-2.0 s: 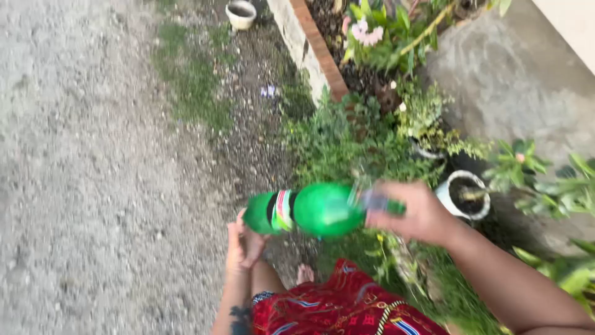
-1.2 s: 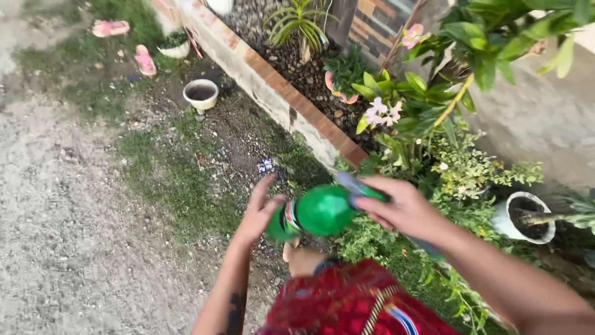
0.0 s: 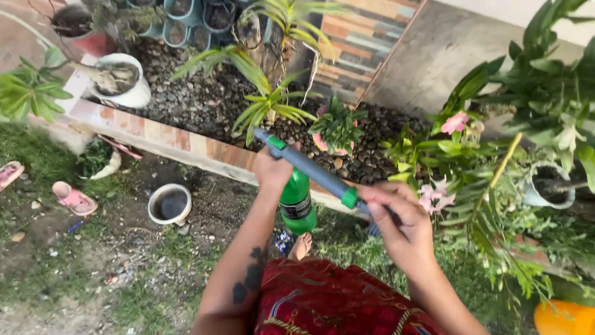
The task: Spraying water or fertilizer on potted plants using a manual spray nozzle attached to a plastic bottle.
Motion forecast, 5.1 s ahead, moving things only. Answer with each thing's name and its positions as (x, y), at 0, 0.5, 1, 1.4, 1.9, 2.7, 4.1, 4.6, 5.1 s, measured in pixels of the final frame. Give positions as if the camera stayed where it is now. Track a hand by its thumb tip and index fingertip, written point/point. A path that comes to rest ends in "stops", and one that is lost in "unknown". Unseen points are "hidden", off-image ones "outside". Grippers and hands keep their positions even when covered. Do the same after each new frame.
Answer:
green plastic bottle with grey pump sprayer: (297, 189) (265, 174) (273, 170) (264, 168) (268, 168) (266, 163) (305, 185) (305, 190) (307, 194)
left hand: (300, 147)/(288, 154) (282, 135)/(268, 139) (291, 137)/(280, 139) (288, 135)/(277, 139) (290, 136)/(277, 139) (287, 135)/(276, 137) (294, 153)/(290, 124) (292, 154)/(293, 131) (294, 159)/(296, 136)
right hand: (365, 209)/(359, 194) (330, 214)/(340, 223) (309, 175)/(317, 192) (325, 192)/(333, 213) (296, 181)/(309, 197) (303, 184)/(306, 182) (294, 219)/(317, 186) (292, 219)/(314, 182) (294, 224)/(324, 185)

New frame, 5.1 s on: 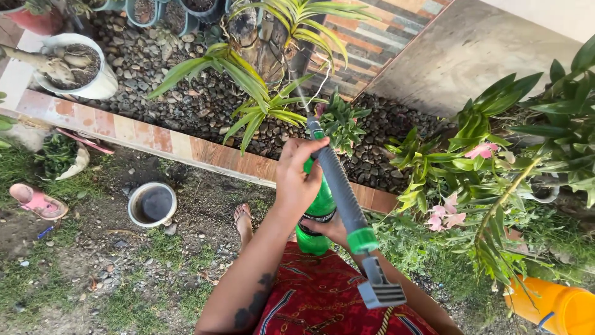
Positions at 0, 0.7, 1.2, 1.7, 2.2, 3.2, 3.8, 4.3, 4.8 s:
green plastic bottle with grey pump sprayer: (324, 197) (324, 206) (326, 206) (327, 208) (329, 208) (327, 214) (322, 211) (318, 207) (309, 208)
left hand: (318, 163)/(325, 140) (317, 167)/(319, 147) (316, 167)/(319, 150) (320, 168)/(324, 150) (320, 168)/(324, 148) (321, 177)/(322, 160) (312, 177)/(312, 160) (304, 175)/(302, 159) (291, 181)/(287, 168)
right hand: (303, 224)/(331, 180) (310, 234)/(327, 204) (311, 233)/(322, 198) (312, 236)/(331, 190) (314, 237)/(334, 195) (315, 243)/(337, 191) (314, 246)/(331, 196) (311, 244)/(328, 190) (308, 246)/(323, 197)

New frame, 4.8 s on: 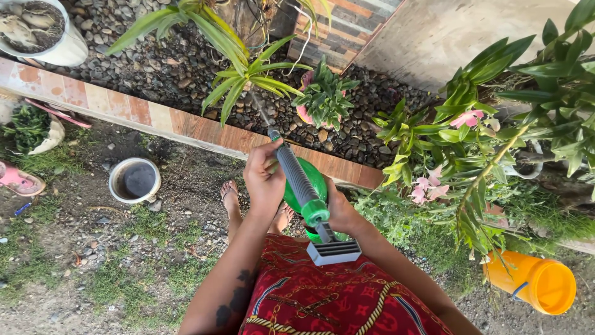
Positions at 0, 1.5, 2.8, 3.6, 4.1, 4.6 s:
green plastic bottle with grey pump sprayer: (304, 186) (265, 176) (189, 158) (197, 169) (196, 172) (186, 165)
left hand: (285, 159)/(281, 144) (251, 146)/(245, 128) (196, 115)/(196, 94) (203, 131)/(204, 114) (205, 132)/(206, 115) (193, 129)/(191, 110)
right hand: (304, 224)/(319, 173) (265, 215)/(289, 167) (152, 192)/(223, 165) (167, 203)/(230, 177) (168, 203)/(228, 177) (164, 201)/(220, 169)

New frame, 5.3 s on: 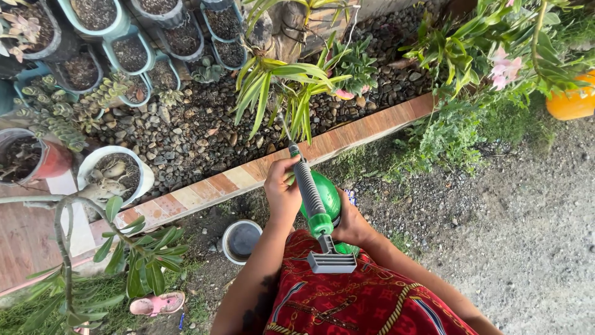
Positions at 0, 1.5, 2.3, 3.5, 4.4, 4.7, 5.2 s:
green plastic bottle with grey pump sprayer: (319, 198) (318, 204) (316, 207) (313, 208) (344, 185) (393, 174) (417, 170)
left hand: (307, 171)/(299, 157) (307, 177)/(297, 164) (304, 179)/(295, 167) (298, 183)/(288, 168) (327, 158)/(320, 145) (383, 149)/(379, 137) (404, 146)/(404, 133)
right hand: (317, 233)/(333, 185) (319, 241)/(334, 191) (317, 244)/(332, 195) (314, 243)/(329, 184) (344, 226)/(354, 162) (390, 209)/(397, 153) (410, 207)/(417, 147)

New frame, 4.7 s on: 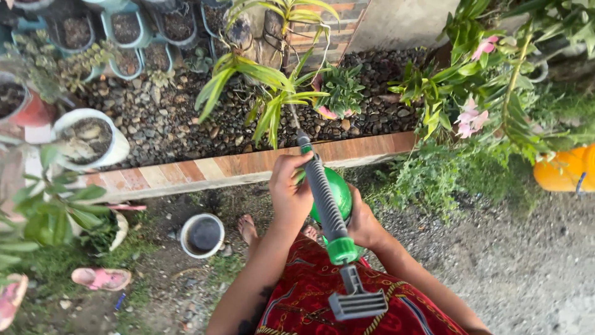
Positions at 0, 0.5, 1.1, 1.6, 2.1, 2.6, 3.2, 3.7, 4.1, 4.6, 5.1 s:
green plastic bottle with grey pump sprayer: (329, 197) (351, 197) (327, 187) (322, 186) (310, 190) (307, 193) (303, 189) (286, 188) (293, 180) (294, 178) (300, 180)
left hand: (318, 170)/(312, 156) (337, 170)/(334, 156) (313, 160)/(305, 147) (308, 160)/(300, 146) (292, 167)/(279, 153) (287, 174)/(274, 161) (282, 166)/(267, 155) (259, 164)/(243, 156) (273, 153)/(257, 143) (273, 149)/(259, 139) (280, 151)/(267, 139)
right hand: (326, 233)/(343, 181) (343, 235)/(361, 178) (324, 228)/(337, 166) (324, 221)/(332, 164) (316, 226)/(319, 167) (316, 231)/(318, 170) (311, 224)/(320, 164) (294, 226)/(305, 165) (298, 217)/(316, 159) (297, 217)/(315, 161) (304, 217)/(320, 161)

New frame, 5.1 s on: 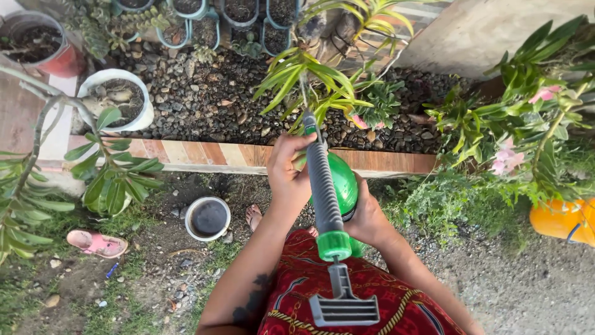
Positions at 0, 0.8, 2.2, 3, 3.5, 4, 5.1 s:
green plastic bottle with grey pump sprayer: (333, 187) (364, 194) (360, 194) (354, 189) (352, 191) (353, 190) (343, 201)
left hand: (324, 153)/(315, 137) (358, 142)/(342, 142) (351, 142)/(331, 143) (343, 141)/(324, 141) (343, 141)/(324, 141) (352, 142)/(331, 144) (344, 175)/(335, 164)
right hand: (324, 226)/(352, 170) (434, 256)/(461, 249) (455, 246)/(466, 259) (465, 243)/(482, 261) (483, 279)/(500, 301) (422, 242)/(435, 257) (332, 237)/(345, 180)

